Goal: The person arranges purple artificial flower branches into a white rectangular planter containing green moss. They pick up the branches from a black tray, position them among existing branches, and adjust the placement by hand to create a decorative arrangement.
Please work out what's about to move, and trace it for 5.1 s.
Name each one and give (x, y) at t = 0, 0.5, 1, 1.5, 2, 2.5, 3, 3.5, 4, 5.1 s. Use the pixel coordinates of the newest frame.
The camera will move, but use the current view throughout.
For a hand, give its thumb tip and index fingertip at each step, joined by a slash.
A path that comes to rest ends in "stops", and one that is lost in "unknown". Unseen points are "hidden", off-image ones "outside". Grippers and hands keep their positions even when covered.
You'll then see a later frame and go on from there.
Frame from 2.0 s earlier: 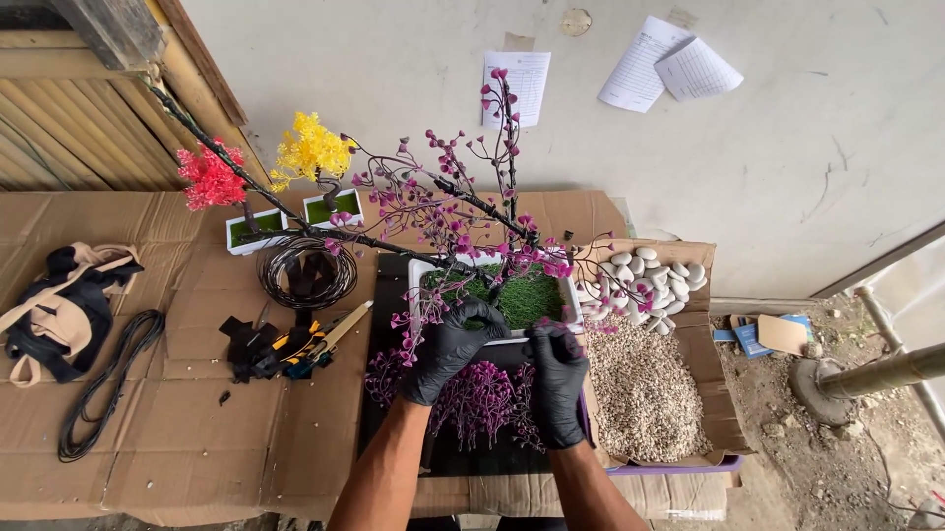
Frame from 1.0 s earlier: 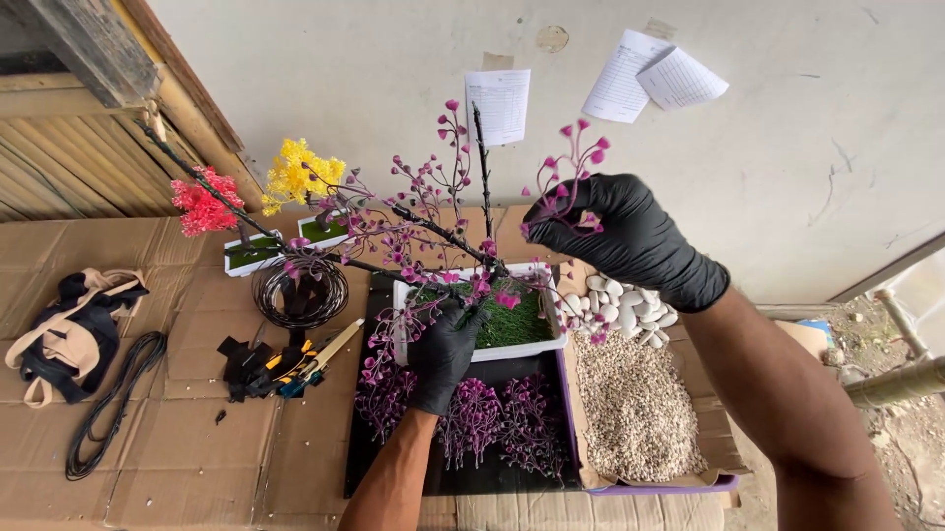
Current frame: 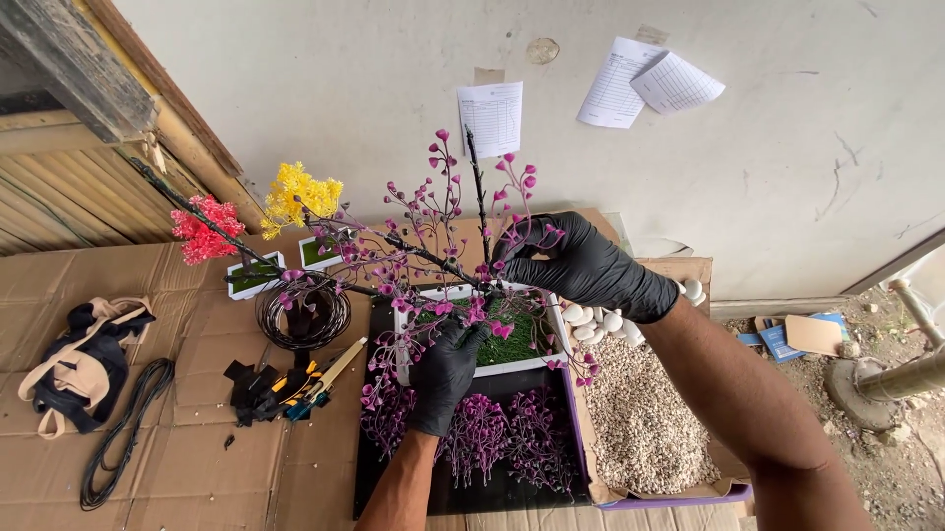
purple artificial flower sprig: (517, 207) (513, 212) (506, 213) (481, 219) (478, 215) (496, 211) (503, 215) (503, 218) (500, 226) (511, 221)
right hand: (489, 266)/(492, 260) (490, 274)/(494, 270) (503, 267)/(500, 273) (495, 285)/(490, 267) (499, 280)/(493, 266) (499, 285)/(496, 277) (503, 286)/(499, 262) (497, 282)/(501, 268) (496, 291)/(501, 270) (573, 251)/(570, 248)

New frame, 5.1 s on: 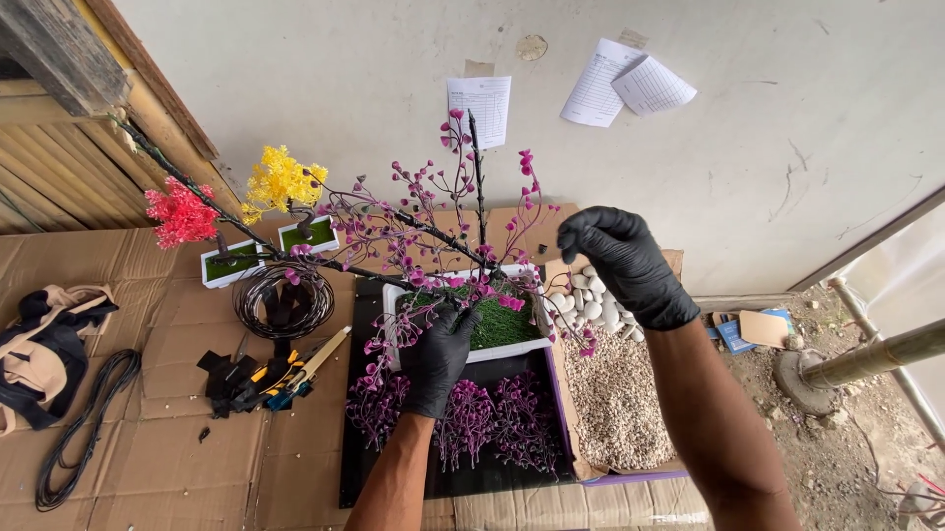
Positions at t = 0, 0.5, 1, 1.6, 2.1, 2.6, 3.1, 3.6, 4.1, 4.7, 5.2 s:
purple artificial flower sprig: hidden hidden hidden hidden hidden hidden (533, 389) (537, 384) (523, 374) (523, 393) (522, 406)
left hand: (481, 325)/(472, 321) (477, 318)/(468, 313) (472, 329)/(462, 308) (475, 434)/(470, 411) (477, 428)/(469, 409) (490, 443)/(481, 418) (488, 440)/(476, 418) (502, 425)/(497, 391) (506, 412)/(505, 398) (502, 425)/(511, 411) (523, 439)/(535, 427)
right hand: (569, 233)/(565, 230) (512, 421)/(503, 401) (508, 423)/(501, 405) (514, 408)/(505, 381) (505, 448)/(520, 406) (523, 431)/(523, 416) (549, 407)/(547, 399) (537, 392)/(539, 382) (532, 372)/(536, 366) (521, 425)/(524, 410) (531, 430)/(535, 425)

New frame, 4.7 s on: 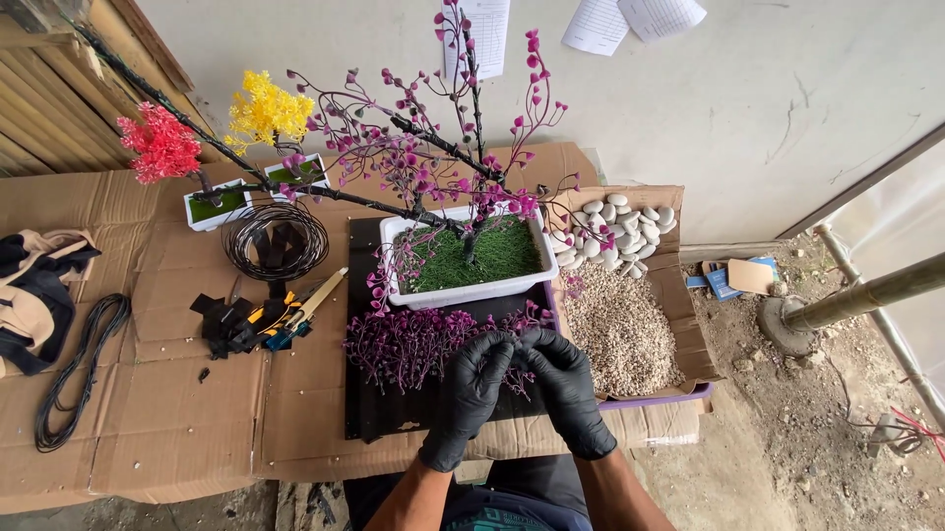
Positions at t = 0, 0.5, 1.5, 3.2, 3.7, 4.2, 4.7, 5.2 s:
purple artificial flower sprig: (527, 319) (528, 328) hidden (579, 241) (572, 229) (562, 212) (555, 217) (548, 222)
left hand: (508, 347)/(516, 336) (531, 356)/(541, 346) (532, 369)/(558, 328) (480, 152)/(438, 150) (472, 138)/(464, 158) (464, 164)/(468, 135) (478, 156)/(469, 179) (467, 167)/(468, 174)
right hand: (524, 351)/(527, 337) (536, 352)/(540, 346) (546, 335)/(560, 331) (574, 216)/(580, 211) (531, 184)/(533, 177) (508, 194)/(511, 170) (492, 198)/(499, 180) (493, 198)/(495, 186)

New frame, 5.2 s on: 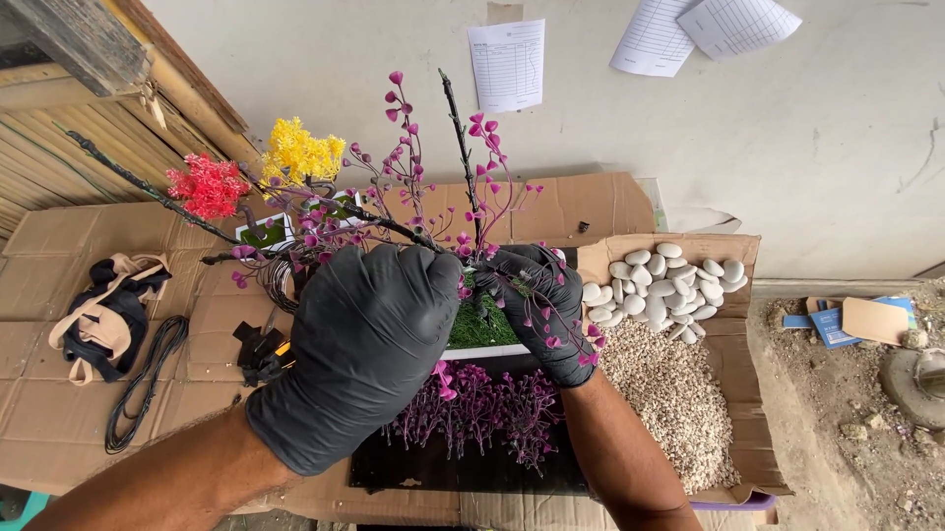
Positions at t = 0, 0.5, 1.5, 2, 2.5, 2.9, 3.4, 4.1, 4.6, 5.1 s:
purple artificial flower sprig: (548, 310) (546, 310) (533, 327) (524, 339) (539, 324) (554, 313) (562, 316) (481, 266) (455, 244) (462, 280)
left hand: (433, 264)/(432, 272) (436, 265)/(426, 283) (427, 260)/(431, 279) (438, 259)/(434, 282) (429, 274)/(455, 263) (391, 285)/(428, 229) (346, 481)/(365, 462) (465, 309)/(477, 290) (461, 300)/(464, 292) (460, 313)/(468, 298)
right hand: (492, 272)/(495, 259) (499, 270)/(494, 259) (491, 280)/(489, 260) (484, 281)/(484, 258) (508, 276)/(494, 255) (513, 279)/(514, 257) (630, 298)/(639, 295) (464, 267)/(462, 261) (463, 262)/(466, 262) (465, 280)/(446, 256)

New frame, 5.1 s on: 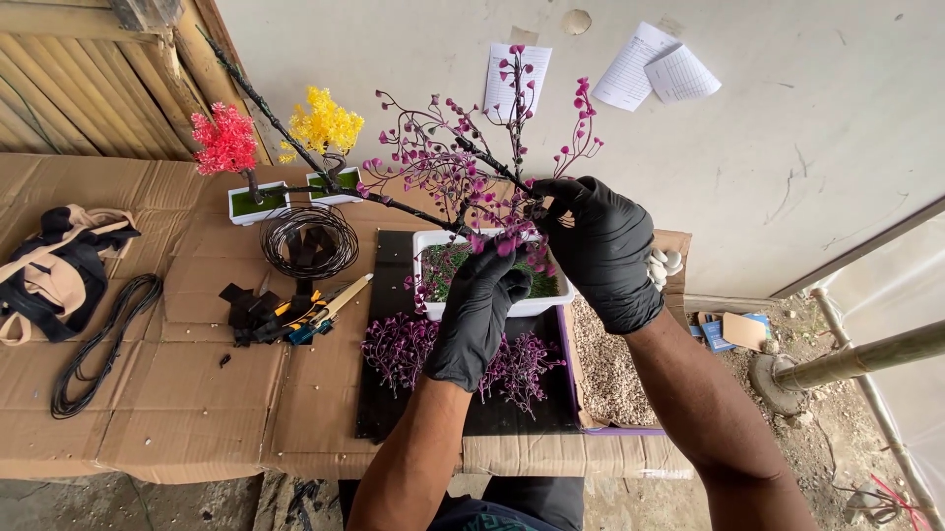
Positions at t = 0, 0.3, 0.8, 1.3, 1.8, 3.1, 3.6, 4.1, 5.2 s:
purple artificial flower sprig: (511, 226) (513, 228) (524, 220) (524, 212) (525, 215) (529, 220) (527, 213) (537, 220) (511, 232)
left hand: (511, 250)/(513, 242) (512, 294)/(518, 276) (525, 330)/(525, 313) (533, 348)/(534, 332) (536, 350)/(540, 336) (515, 259)/(514, 239) (511, 241)/(513, 236) (505, 240)/(507, 238) (510, 252)/(510, 240)
right hand: (540, 210)/(537, 185) (546, 213)/(547, 192) (544, 206)/(546, 199) (541, 199)/(554, 200) (547, 205)/(548, 197) (555, 204)/(551, 189) (553, 194)/(544, 185) (551, 200)/(545, 187) (541, 221)/(548, 214)

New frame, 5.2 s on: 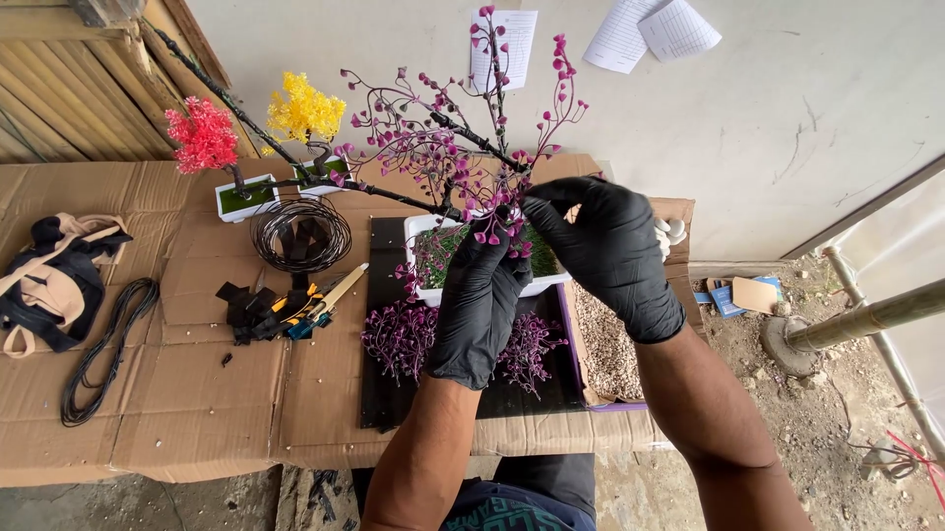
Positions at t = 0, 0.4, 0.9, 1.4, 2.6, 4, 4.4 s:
purple artificial flower sprig: (501, 214) (503, 213) (515, 217) (520, 216) (515, 204) (510, 218) (498, 212)
left hand: (499, 235)/(500, 222) (504, 245)/(509, 228) (509, 239)/(509, 224) (509, 244)/(502, 226) (472, 209)/(509, 192) (465, 196)/(489, 197) (455, 201)/(480, 204)
right hand: (526, 201)/(534, 193) (519, 199)/(524, 203) (552, 181)/(556, 185) (603, 173)/(606, 163) (532, 168)/(528, 165) (534, 164)/(533, 163) (537, 160)/(538, 159)

